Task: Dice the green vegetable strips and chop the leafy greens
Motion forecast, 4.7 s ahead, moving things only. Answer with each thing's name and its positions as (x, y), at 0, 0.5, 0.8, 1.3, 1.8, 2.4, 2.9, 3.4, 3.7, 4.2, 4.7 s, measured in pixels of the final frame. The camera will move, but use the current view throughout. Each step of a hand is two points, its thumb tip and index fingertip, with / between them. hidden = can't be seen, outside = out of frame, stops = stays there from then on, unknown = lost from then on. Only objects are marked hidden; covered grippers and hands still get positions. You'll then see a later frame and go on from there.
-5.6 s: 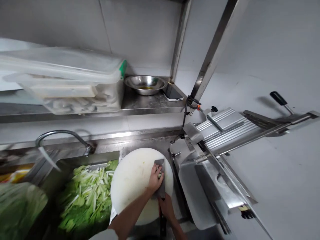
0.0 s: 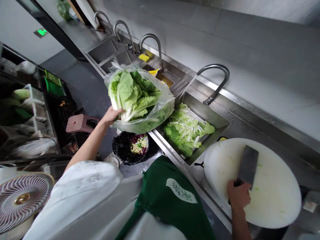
steel cleaver with black handle: (247, 167) (249, 167) (251, 166) (291, 202) (296, 206) (294, 214) (292, 217) (291, 214) (285, 217) (287, 219) (304, 236)
bunch of leafy cabbage: (128, 93) (161, 96) (203, 100) (265, 175) (292, 196) (292, 196) (292, 196) (292, 196) (292, 196) (282, 191) (274, 185)
small dark green leaf: hidden hidden hidden hidden (278, 215) (278, 215) (244, 191) (231, 185) (167, 168) hidden hidden
right hand: (231, 179)/(243, 183) (232, 180)/(241, 183) (239, 184)/(246, 182) (271, 219)/(277, 217) (280, 226)/(281, 220) (280, 228)/(282, 222) (279, 228)/(280, 222) (277, 227)/(280, 222) (276, 227)/(280, 222) (277, 229)/(280, 221) outside/(290, 230)

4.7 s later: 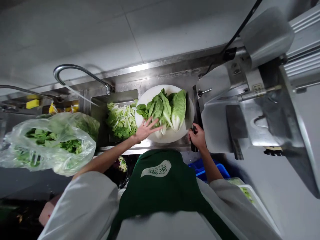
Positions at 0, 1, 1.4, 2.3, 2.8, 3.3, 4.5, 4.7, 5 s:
bunch of leafy cabbage: (165, 110) (158, 105) (164, 105) (158, 105) (155, 104) (157, 105) (157, 103) (156, 108) (156, 108)
broad loose green leaf: hidden hidden hidden (159, 136) (159, 136) (159, 136) (159, 136) (171, 138) (151, 135)
left hand: (149, 130)/(159, 125) (165, 118)/(171, 114) (168, 102)/(167, 93) (165, 122)/(168, 119) (157, 124)/(158, 120) (171, 123)/(172, 120) (164, 121)/(173, 116) (164, 135)/(168, 133) (146, 138)/(145, 138)

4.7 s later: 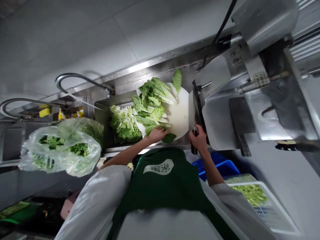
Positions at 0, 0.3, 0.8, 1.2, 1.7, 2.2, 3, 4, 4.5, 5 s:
steel cleaver with black handle: (192, 112) (190, 114) (184, 118) (183, 118) (183, 117) (186, 117) (188, 117) (174, 114) stops
bunch of leafy cabbage: (154, 105) (154, 105) (154, 105) (153, 109) (153, 110) (155, 108) (158, 107) (152, 119) (152, 121) (150, 115)
broad loose green leaf: (169, 138) (146, 137) (111, 184) hidden hidden hidden hidden hidden hidden hidden
left hand: (164, 135)/(168, 133) (145, 139)/(144, 139) (109, 168)/(105, 168) (151, 118)/(151, 117) unknown
right hand: (190, 131)/(192, 124) (190, 133)/(192, 126) (185, 138)/(188, 129) (184, 137)/(187, 129) (185, 137)/(187, 129) (188, 136)/(187, 134) (189, 137)/(189, 134) (178, 133)/(178, 128) (177, 131)/(178, 129) (178, 129)/(179, 129)

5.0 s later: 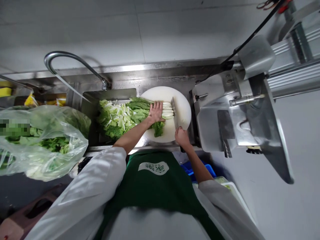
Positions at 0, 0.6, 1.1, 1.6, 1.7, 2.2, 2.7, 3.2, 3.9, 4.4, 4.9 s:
steel cleaver with black handle: (174, 115) (171, 112) (167, 105) (172, 104) (173, 104) (181, 110) (188, 114) (184, 128) (183, 124) (165, 115) (150, 107)
bunch of leafy cabbage: (150, 113) (149, 115) (149, 116) (154, 121) (155, 121) (154, 119) (154, 119) (154, 120) (154, 119) (154, 121) (155, 118)
left hand: (164, 120)/(162, 101) (164, 122)/(160, 105) (164, 119)/(161, 104) (148, 102)/(146, 104) (147, 106)/(145, 106) (131, 104)/(132, 107) (150, 87)/(145, 91) (147, 106)/(146, 105) (143, 101)/(144, 99) (144, 106)/(145, 106) (147, 112)/(149, 110)
right hand: (178, 130)/(178, 130) (177, 129)/(178, 130) (172, 119)/(173, 120) (176, 119)/(177, 121) (178, 121)/(179, 121) (184, 126)/(184, 127) (189, 131)/(189, 133) (190, 146)/(190, 148) (189, 142)/(189, 144) (174, 132)/(175, 134) (159, 118)/(160, 120)

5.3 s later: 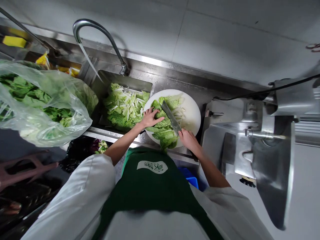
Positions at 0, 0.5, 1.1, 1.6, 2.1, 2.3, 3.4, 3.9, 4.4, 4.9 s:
steel cleaver with black handle: (170, 117) (170, 122) (169, 123) (198, 127) (199, 130) (197, 129) (199, 132) (205, 134) (198, 136) (196, 137)
bunch of leafy cabbage: (165, 122) (165, 124) (175, 113) (176, 119) (174, 118) (173, 118) (130, 108) stops
left hand: (163, 118)/(160, 112) (173, 144)/(169, 124) (133, 116)/(123, 105) (176, 102)/(172, 94) (168, 105)/(164, 98) (164, 101)/(163, 97) (141, 103)/(133, 90) (174, 135)/(177, 131) (138, 110)/(136, 107) (159, 116)/(158, 114)
right hand: (180, 132)/(180, 134) (176, 138)/(176, 139) (177, 139)/(177, 140) (196, 147)/(195, 149) (196, 147)/(194, 149) (196, 146)/(193, 148) (196, 149)/(194, 151) (200, 150)/(196, 153) (193, 148)/(194, 154) (191, 147)/(192, 152)

